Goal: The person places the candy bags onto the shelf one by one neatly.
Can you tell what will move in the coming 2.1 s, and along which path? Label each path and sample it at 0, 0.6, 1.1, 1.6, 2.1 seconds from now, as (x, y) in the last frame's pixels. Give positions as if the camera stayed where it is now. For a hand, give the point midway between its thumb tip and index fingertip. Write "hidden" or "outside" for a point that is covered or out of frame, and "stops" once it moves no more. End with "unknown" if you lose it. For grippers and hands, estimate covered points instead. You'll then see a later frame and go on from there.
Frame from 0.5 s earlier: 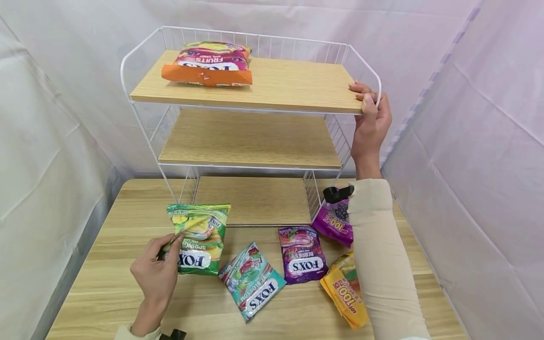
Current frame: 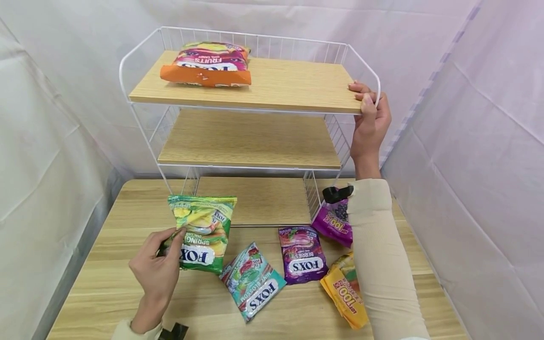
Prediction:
green Fox's Spring Tea candy bag: (202, 232) (212, 216) (228, 197) (248, 164) (276, 125)
left hand: (178, 232) (185, 215) (200, 193) (217, 156) (245, 111)

